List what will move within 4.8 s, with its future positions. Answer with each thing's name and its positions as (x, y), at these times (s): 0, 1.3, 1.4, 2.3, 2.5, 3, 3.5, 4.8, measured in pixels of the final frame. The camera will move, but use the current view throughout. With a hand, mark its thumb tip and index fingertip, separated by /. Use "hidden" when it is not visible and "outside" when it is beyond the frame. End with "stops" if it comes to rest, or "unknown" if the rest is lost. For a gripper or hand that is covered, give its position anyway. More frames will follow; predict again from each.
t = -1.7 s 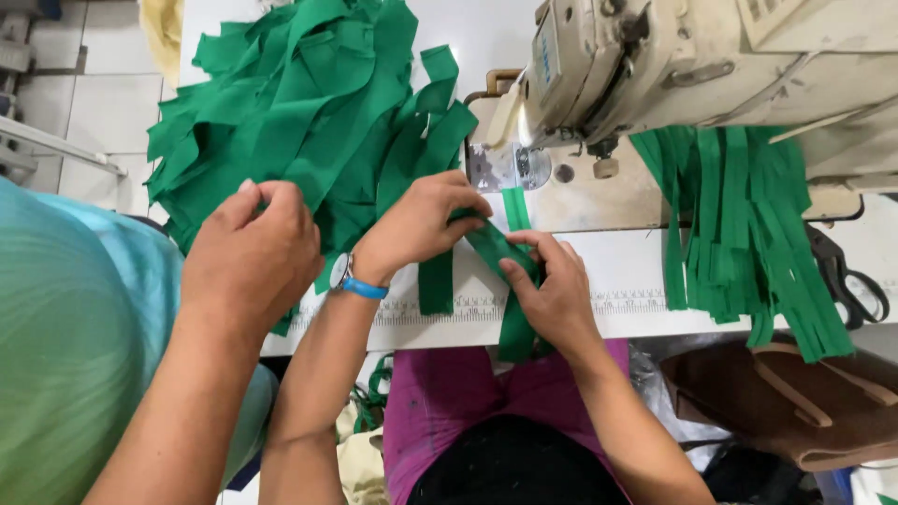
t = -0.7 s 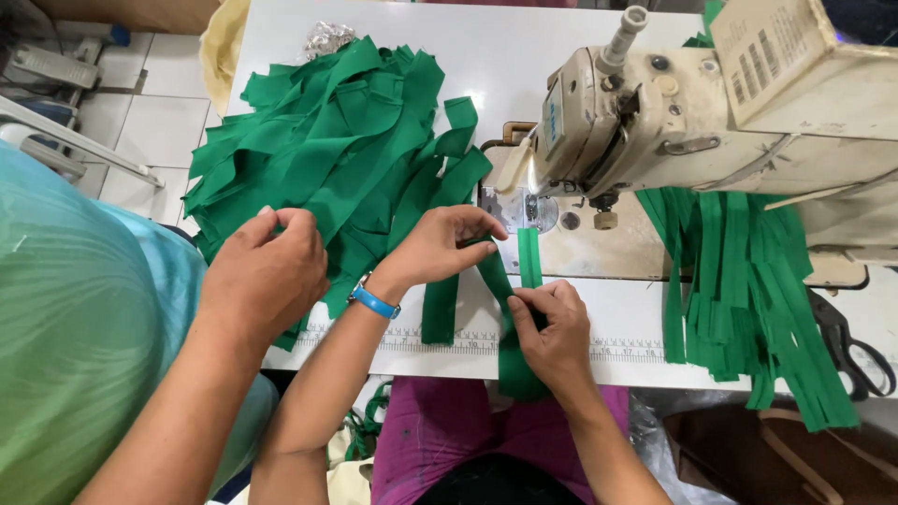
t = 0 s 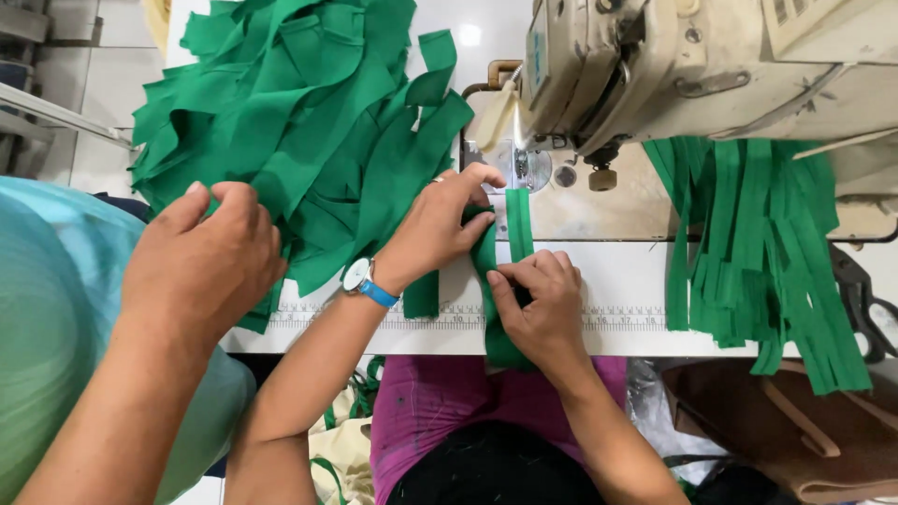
left hand: (492, 220)/(503, 187) (518, 214)/(509, 209) (520, 212)/(512, 205) (522, 212)/(517, 190) (521, 202)/(518, 184) (522, 202)/(511, 193) stops
right hand: (490, 274)/(498, 275) (521, 266)/(519, 258) (541, 247)/(532, 234) (533, 225)/(520, 209) (534, 217)/(521, 201) (544, 201)/(535, 183) (532, 161)/(554, 155) (538, 195)/(545, 181)

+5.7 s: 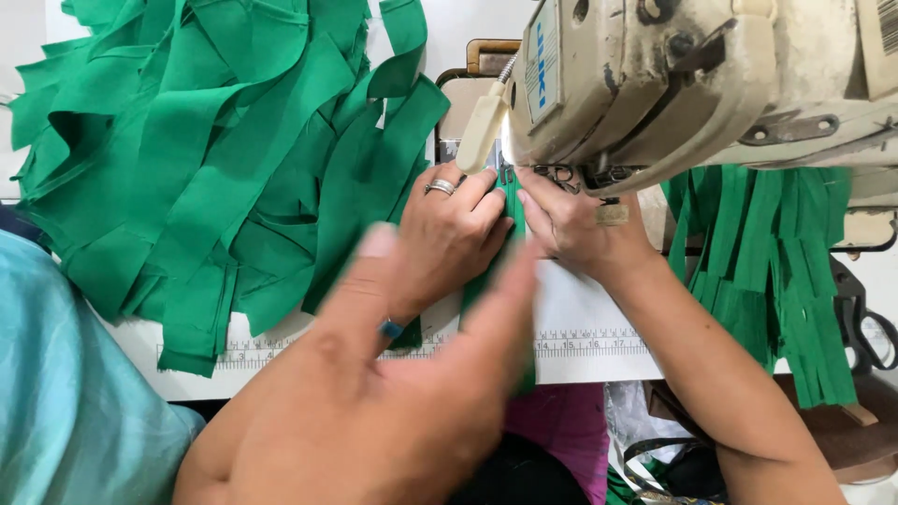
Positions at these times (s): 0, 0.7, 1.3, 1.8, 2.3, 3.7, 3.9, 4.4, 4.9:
wide green fabric strip: (478, 285) (484, 286) (485, 285) (486, 318) (486, 285) (498, 298) (500, 297) (496, 287) (492, 257)
green zipper: (516, 231) (518, 281) (517, 282) (517, 295) (515, 299) (522, 304) (526, 302) (523, 298) (524, 290)
left hand: (508, 219)/(500, 195) (502, 221)/(499, 191) (507, 213)/(500, 182) (509, 248)/(492, 237) (484, 329)/(474, 328) (524, 282)/(525, 273) (520, 285)/(523, 273) (510, 290)/(523, 272) (503, 260)/(513, 243)
right hand: (527, 202)/(518, 178) (524, 189)/(523, 169) (525, 177)/(529, 162) (571, 190)/(607, 197) (522, 325)/(515, 308) (502, 369)/(512, 335) (508, 369)/(518, 337) (509, 365)/(517, 333) (515, 340)/(520, 308)

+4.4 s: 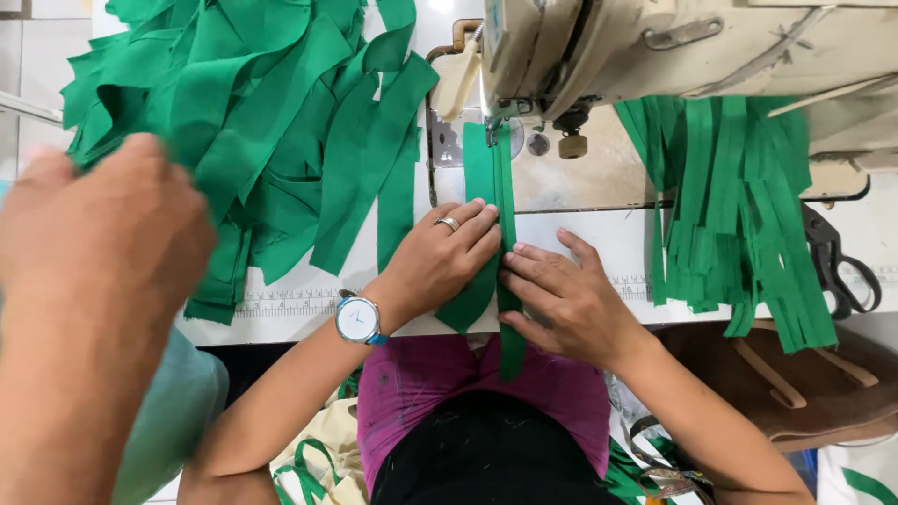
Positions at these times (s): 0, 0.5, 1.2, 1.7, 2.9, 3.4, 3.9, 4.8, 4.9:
wide green fabric strip: (483, 238) (478, 211) (480, 189) (471, 143) (474, 135) (476, 128) (481, 135) (484, 151) (481, 154)
green zipper: (507, 247) (508, 241) (506, 224) (503, 212) (507, 193) (507, 174) (506, 146) (511, 164) (511, 164)
left hand: (495, 239)/(507, 224) (487, 212)/(497, 198) (484, 181)/(495, 177) (465, 152)/(465, 152) (491, 178)/(495, 175) (403, 173)/(492, 164) (506, 229)/(501, 225) (526, 253)/(524, 244) (502, 251)/(517, 254)
right hand: (497, 309)/(503, 280) (502, 288)/(506, 257) (500, 256)/(500, 226) (494, 252)/(497, 220) (505, 233)/(499, 203) (506, 237)/(509, 204) (524, 251)/(520, 220) (522, 259)/(536, 245) (518, 260)/(541, 250)

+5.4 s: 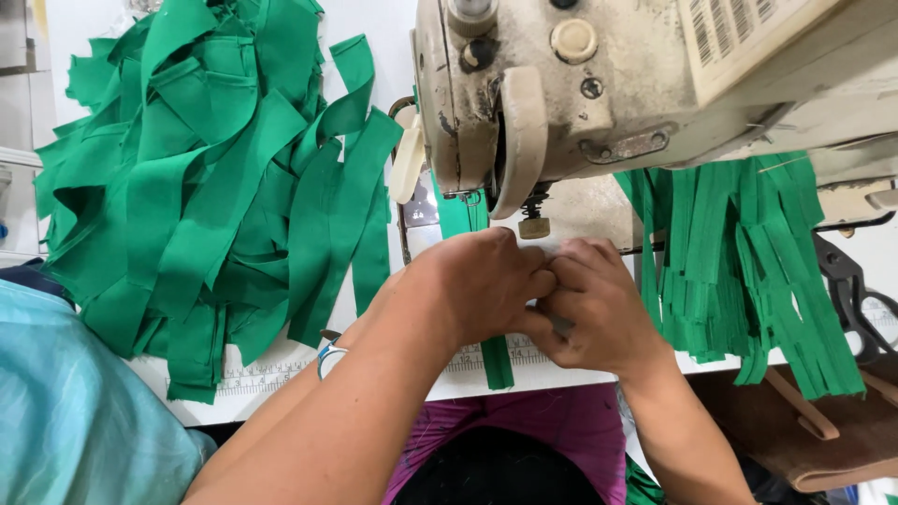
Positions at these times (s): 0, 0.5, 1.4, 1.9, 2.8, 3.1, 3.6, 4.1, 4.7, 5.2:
wide green fabric strip: (453, 213) (451, 210) (446, 202) (453, 207) (437, 198) (412, 208) (426, 200) (435, 198) (431, 215) (459, 211)
green zipper: (478, 220) (478, 220) (478, 220) (478, 220) (478, 220) (456, 236) (484, 216) (488, 218) (471, 231) (478, 231)
left hand: (487, 307)/(535, 321) (483, 303)/(495, 310) (444, 297)/(479, 289) (446, 295)/(475, 277) (397, 316)/(421, 275) (186, 266)/(178, 297) (469, 287)/(459, 284) (471, 285)/(464, 283) (460, 282)/(461, 284) (482, 302)/(470, 308)
right hand: (515, 312)/(552, 315) (526, 298)/(547, 309) (529, 293)/(546, 305) (524, 294)/(548, 307) (524, 290)/(544, 306) (510, 287)/(530, 305) (507, 279)/(531, 300) (508, 278)/(533, 298) (499, 300)/(490, 287) (490, 326)/(483, 316)

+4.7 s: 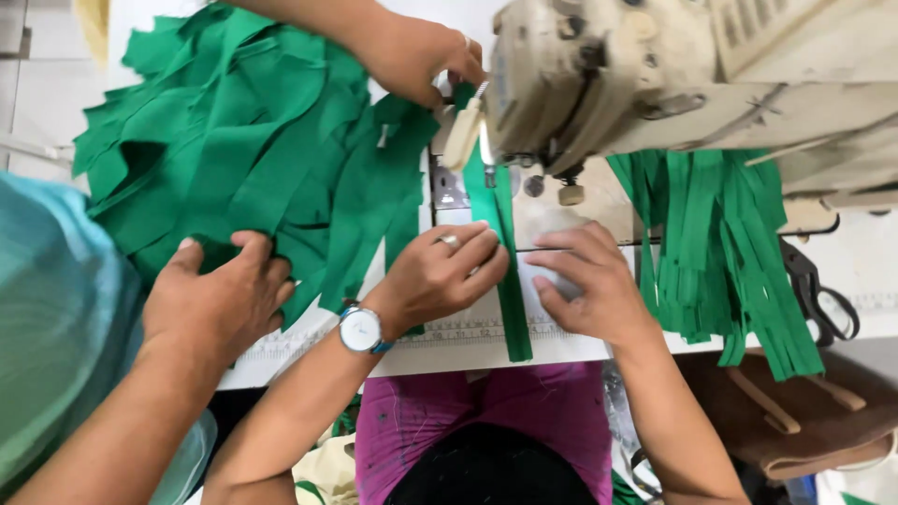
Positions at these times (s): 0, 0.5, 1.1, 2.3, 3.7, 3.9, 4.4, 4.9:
wide green fabric strip: (480, 192) (498, 195) (490, 179) (494, 175) (492, 188) (491, 190) (487, 194) (486, 198)
green zipper: (502, 217) (505, 221) (503, 211) (528, 204) (510, 217) stops
left hand: (501, 253)/(501, 256) (517, 274)/(504, 281) (535, 280)/(538, 279) (543, 280)/(554, 282) (532, 275)/(531, 274) (526, 281)/(527, 279) (516, 284)/(511, 290) (516, 283)/(509, 291)
right hand: (533, 273)/(526, 261) (520, 299)/(513, 291) (534, 280)/(548, 271) (503, 244)/(509, 229) (513, 306)/(520, 290) (515, 307)/(520, 292) (517, 309)/(521, 302) (523, 334)/(522, 324)

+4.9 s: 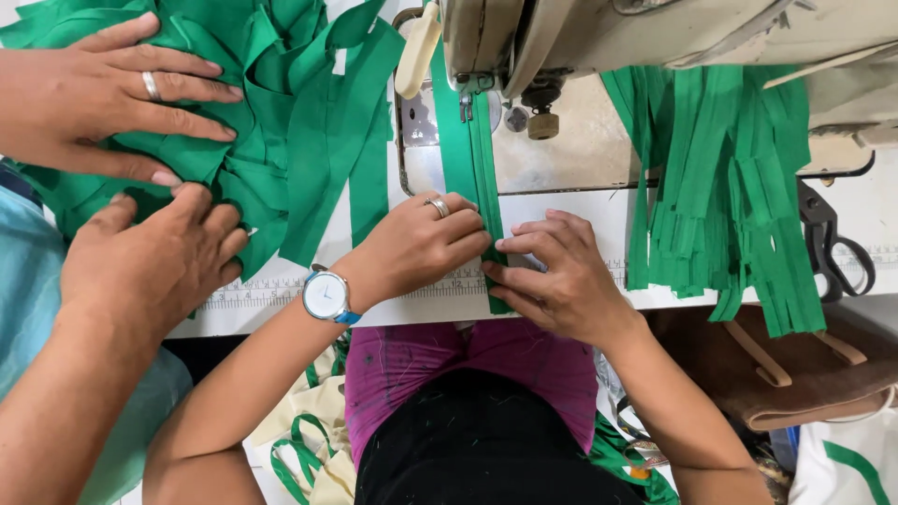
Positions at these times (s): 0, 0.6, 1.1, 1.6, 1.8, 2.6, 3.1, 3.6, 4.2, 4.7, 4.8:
wide green fabric strip: (453, 133) (453, 141) (450, 134) (446, 125) (445, 118) (444, 85) (447, 83) (445, 72) (440, 24) (437, 4) outside
green zipper: (483, 159) (481, 157) (478, 149) (473, 137) (470, 130) (470, 97) stops
left hand: (485, 231)/(479, 239) (486, 259)/(488, 253) (464, 263)/(483, 255) (470, 252)/(484, 241) (469, 241)/(483, 228) (455, 183)/(470, 173) (460, 164)/(451, 172) (454, 167)/(451, 169) (448, 166)/(449, 161) (442, 150)/(447, 138) (441, 148)/(447, 135)
right hand: (491, 285)/(492, 275) (488, 287)/(480, 275) (482, 288)/(485, 279) (477, 282)/(485, 271) (473, 274)/(479, 257) (469, 232)/(470, 201) (467, 222)/(466, 192) (471, 218)/(468, 197) (471, 209)/(465, 185) (475, 198)/(469, 169) (475, 198)/(468, 166)

